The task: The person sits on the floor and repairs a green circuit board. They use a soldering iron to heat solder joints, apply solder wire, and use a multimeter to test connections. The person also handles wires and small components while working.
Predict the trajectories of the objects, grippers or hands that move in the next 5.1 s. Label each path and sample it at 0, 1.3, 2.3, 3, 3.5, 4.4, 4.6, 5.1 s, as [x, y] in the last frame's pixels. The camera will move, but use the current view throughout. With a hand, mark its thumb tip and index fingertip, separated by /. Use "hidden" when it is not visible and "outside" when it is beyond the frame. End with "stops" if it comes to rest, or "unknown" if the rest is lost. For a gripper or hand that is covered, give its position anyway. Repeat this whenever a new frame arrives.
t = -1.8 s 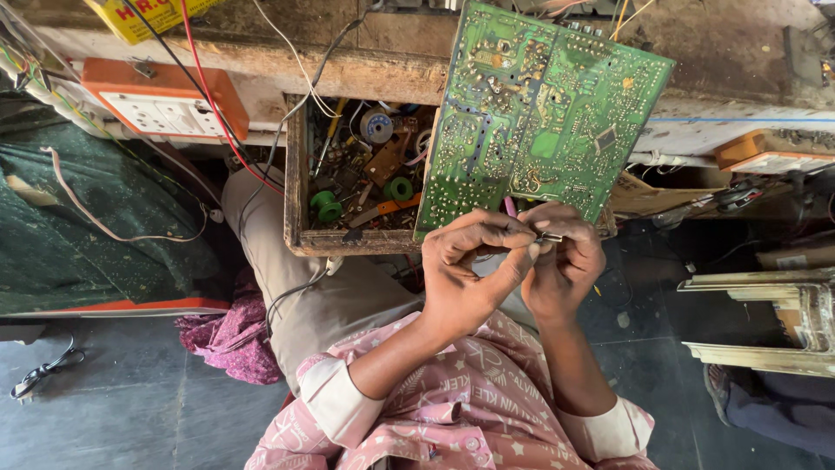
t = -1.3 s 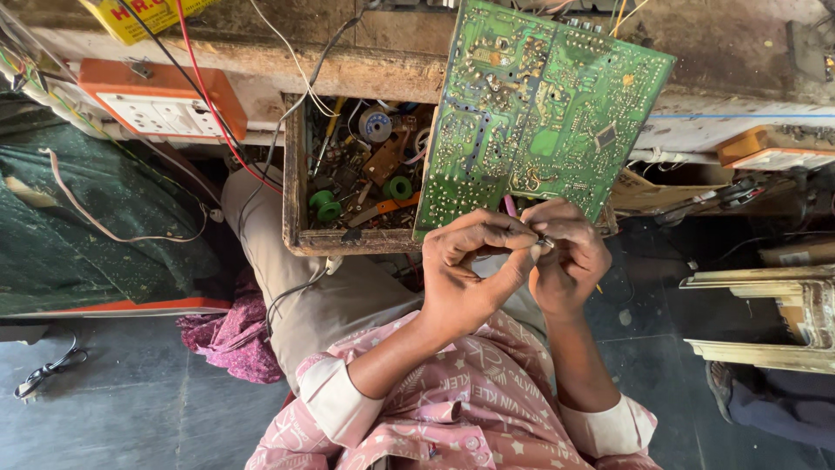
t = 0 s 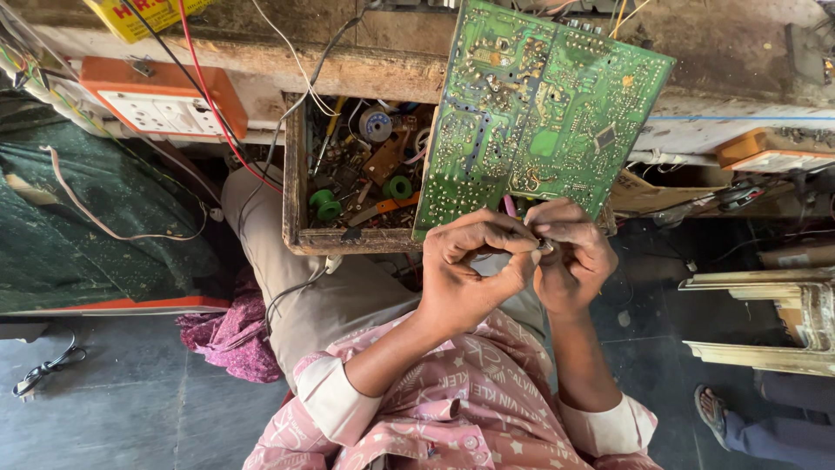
small black electronic component: [543, 244] [529, 228] [540, 228] [543, 235] stops
thin metal tweezers: [552, 244] [569, 243] [552, 228] hidden hidden hidden hidden hidden
left hand: [530, 254]/[531, 248] [517, 233]/[519, 223] [528, 239]/[532, 221] [528, 243]/[533, 227] [528, 246]/[530, 229] [536, 247]/[540, 232] [533, 243]/[535, 227] [530, 244]/[531, 228]
right hand: [540, 249]/[548, 229] [538, 229]/[542, 225] [546, 234]/[552, 220] [534, 231]/[545, 228] [535, 233]/[547, 229] [540, 232]/[550, 226] [542, 236]/[547, 223] [529, 234]/[543, 228]

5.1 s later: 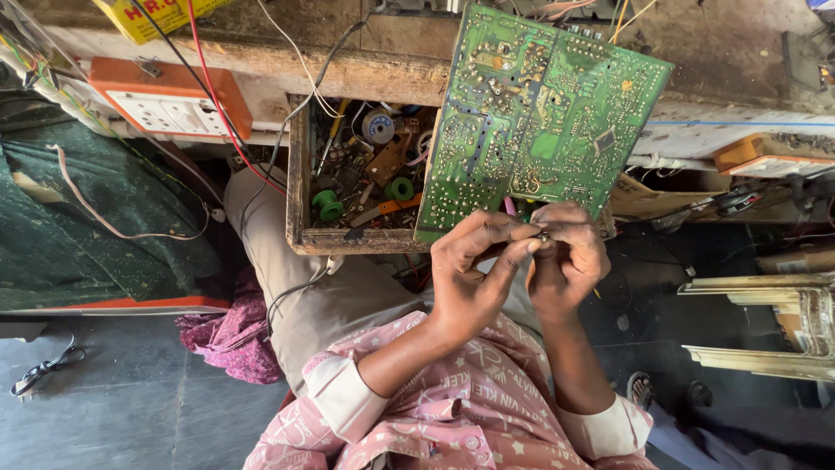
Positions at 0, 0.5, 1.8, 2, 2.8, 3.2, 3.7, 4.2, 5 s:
small black electronic component: [543, 238] [536, 223] [504, 208] [507, 215] [507, 221] [521, 227] [527, 230] [535, 231] [534, 232]
thin metal tweezers: hidden [552, 218] [690, 97] [708, 82] hidden hidden hidden hidden hidden
left hand: [531, 245]/[532, 229] [526, 233]/[523, 215] [497, 218]/[498, 206] [501, 226]/[502, 215] [504, 230]/[504, 221] [513, 236]/[509, 225] [517, 238]/[515, 228] [525, 239]/[526, 225] [524, 238]/[528, 225]
right hand: [530, 235]/[544, 229] [547, 229]/[553, 218] [627, 196]/[634, 179] [714, 101]/[726, 73] unknown

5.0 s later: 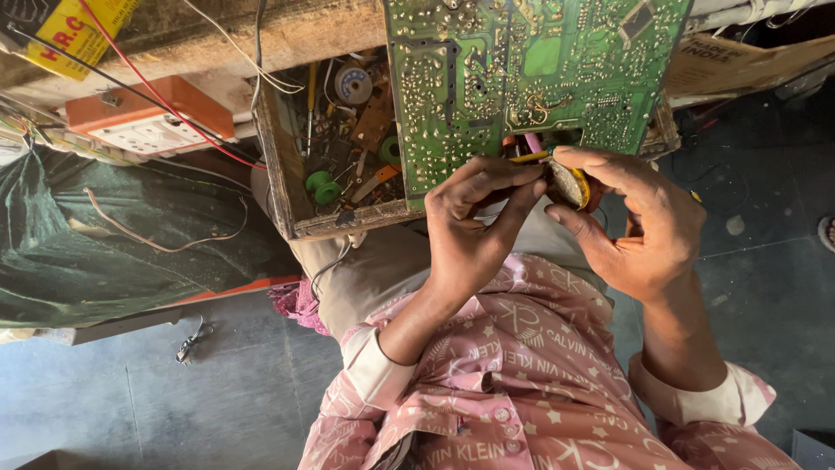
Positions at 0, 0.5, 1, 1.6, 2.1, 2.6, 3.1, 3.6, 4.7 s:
green and brown circuit board: [528, 37] [528, 37] [528, 37] [528, 37] [528, 37] [528, 37] [537, 35] [389, 135] [435, 113]
small black electronic component: [547, 175] [544, 175] [544, 174] [544, 174] [412, 139] hidden hidden hidden hidden
small round yellow flux tin: [570, 184] [566, 184] [566, 183] [565, 183] outside outside outside outside outside
left hand: [535, 185]/[537, 168] [533, 185]/[533, 168] [534, 186]/[533, 169] [533, 185]/[533, 168] [402, 132]/[398, 126] [357, 93]/[376, 85] [373, 82]/[391, 88] [221, 147]/[249, 154] [529, 232]/[560, 175]
right hand: [549, 206]/[595, 158] [545, 209]/[593, 160] [544, 206]/[589, 160] [542, 204]/[584, 155] outside unknown

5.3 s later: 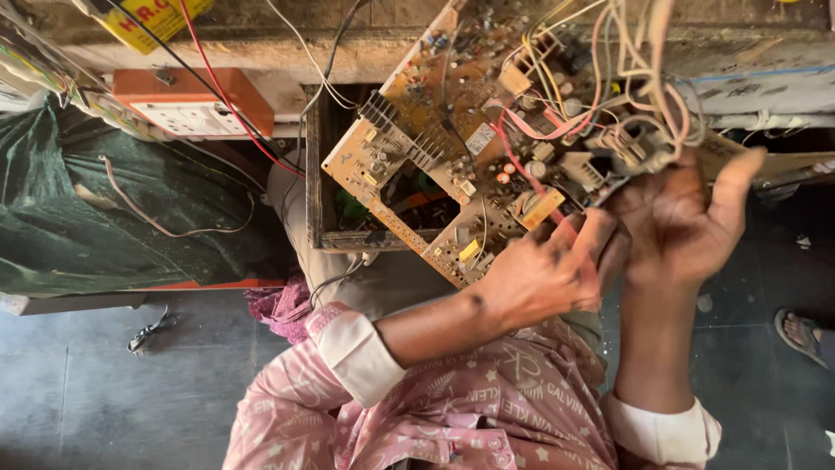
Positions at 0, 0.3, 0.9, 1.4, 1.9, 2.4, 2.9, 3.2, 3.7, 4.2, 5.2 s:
green and brown circuit board: [483, 137] [462, 151] stops
small black electronic component: hidden hidden [587, 312] [574, 307] [597, 271] [568, 277] [574, 250] [560, 207] [564, 216] stops
left hand: [584, 268]/[602, 235] [597, 323]/[619, 301] [579, 321]/[577, 319] [559, 307]/[558, 303] [548, 287]/[553, 278] [552, 288]/[556, 280] [557, 303]/[561, 300] [590, 334]/[594, 337] [587, 339]/[591, 338] [587, 340]/[591, 338] [584, 331]/[586, 332]
right hand: [738, 173]/[669, 151] [728, 116]/[663, 93] [591, 315]/[594, 299] [579, 304]/[582, 289] [600, 277]/[601, 261] [577, 281]/[585, 266] [584, 252]/[586, 235] [569, 208]/[577, 197] [567, 205]/[585, 210] [571, 204]/[583, 212] [560, 204]/[580, 212]

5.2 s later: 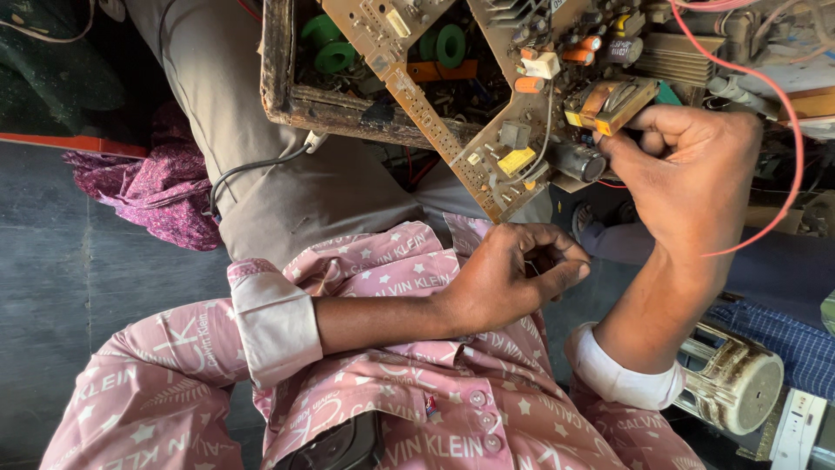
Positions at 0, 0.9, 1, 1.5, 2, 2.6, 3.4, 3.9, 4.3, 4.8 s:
green and brown circuit board: [522, 29] [522, 29] [522, 29] [522, 29] [522, 29] [522, 29] [522, 29] [524, 153] stops
small black electronic component: [598, 138] [610, 129] [629, 156] [561, 259] [571, 243] [584, 242] [604, 152] hidden hidden hidden
left hand: [583, 272]/[577, 273] [573, 250]/[567, 247] [570, 254]/[562, 250] [554, 258]/[532, 254] [552, 265]/[556, 247] [571, 254]/[567, 250] [573, 244]/[562, 232] [568, 216]/[558, 185] [569, 214]/[566, 172] [571, 215]/[565, 170]
right hand: [604, 126]/[626, 141] [622, 137]/[627, 136] [635, 173]/[636, 154] [562, 278]/[561, 252] [581, 247]/[583, 228] [592, 248]/[599, 230] [629, 157]/[633, 139] [600, 142]/[607, 137] [597, 137]/[601, 133] [593, 133]/[624, 153]

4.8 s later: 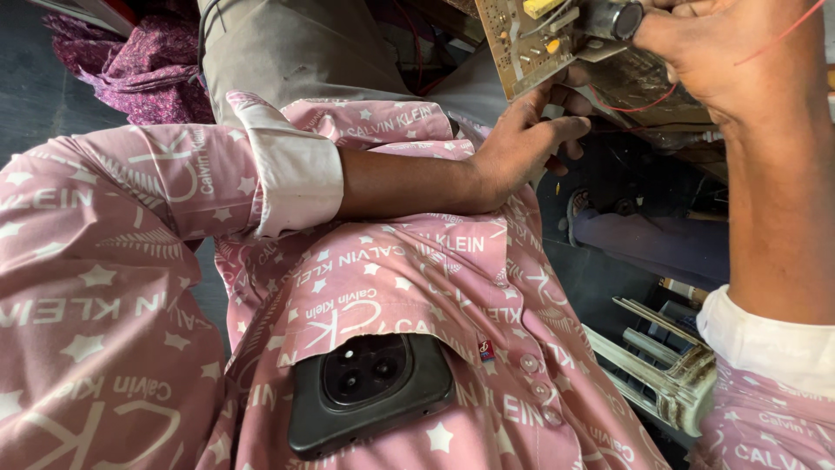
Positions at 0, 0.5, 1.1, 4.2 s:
right hand: [628, 18]/[658, 42] [623, 9]/[659, 36] [631, 7]/[658, 34] [650, 8]/[645, 22]

